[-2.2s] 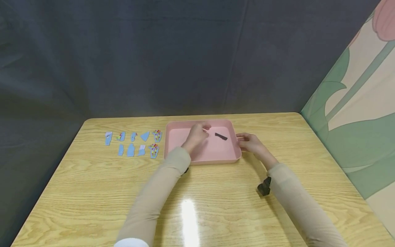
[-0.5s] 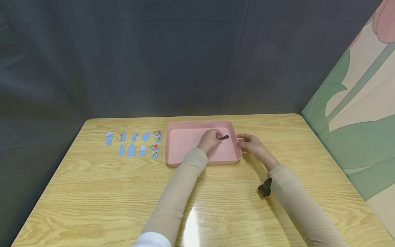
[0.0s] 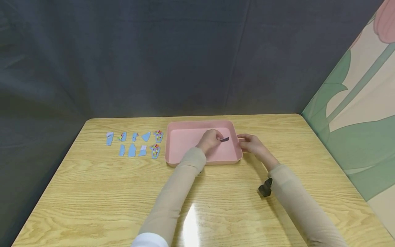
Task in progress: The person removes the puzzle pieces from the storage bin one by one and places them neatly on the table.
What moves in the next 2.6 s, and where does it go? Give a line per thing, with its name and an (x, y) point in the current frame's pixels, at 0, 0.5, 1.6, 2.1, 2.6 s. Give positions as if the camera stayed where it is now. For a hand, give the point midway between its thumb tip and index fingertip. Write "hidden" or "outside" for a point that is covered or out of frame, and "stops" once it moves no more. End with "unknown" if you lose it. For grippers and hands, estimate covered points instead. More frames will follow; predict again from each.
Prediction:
long blue puzzle piece with dark back: (223, 140) (220, 132) (188, 126) (174, 128) (158, 131)
left hand: (225, 140) (222, 136) (194, 130) (178, 128) (162, 131)

